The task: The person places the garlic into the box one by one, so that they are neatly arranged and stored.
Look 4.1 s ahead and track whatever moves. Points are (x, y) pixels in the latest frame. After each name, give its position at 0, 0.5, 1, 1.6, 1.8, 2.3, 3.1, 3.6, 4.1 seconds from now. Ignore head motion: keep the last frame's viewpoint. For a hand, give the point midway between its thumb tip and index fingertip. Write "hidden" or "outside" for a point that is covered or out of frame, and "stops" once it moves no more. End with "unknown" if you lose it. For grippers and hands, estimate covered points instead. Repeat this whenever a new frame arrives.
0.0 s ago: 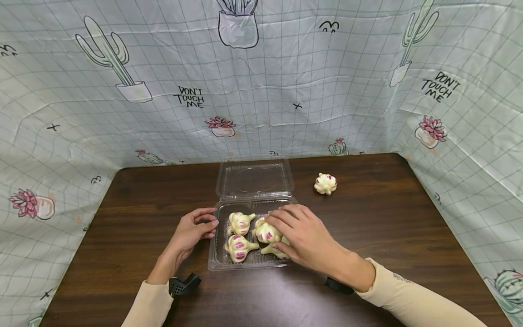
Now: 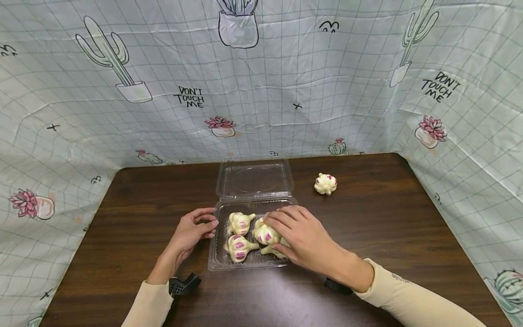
white garlic bulb with purple marks: (266, 233) (260, 243) stops
right hand: (270, 231) (262, 241) (266, 245) (290, 215) (304, 201) (328, 187) (328, 180) (328, 180) (328, 186)

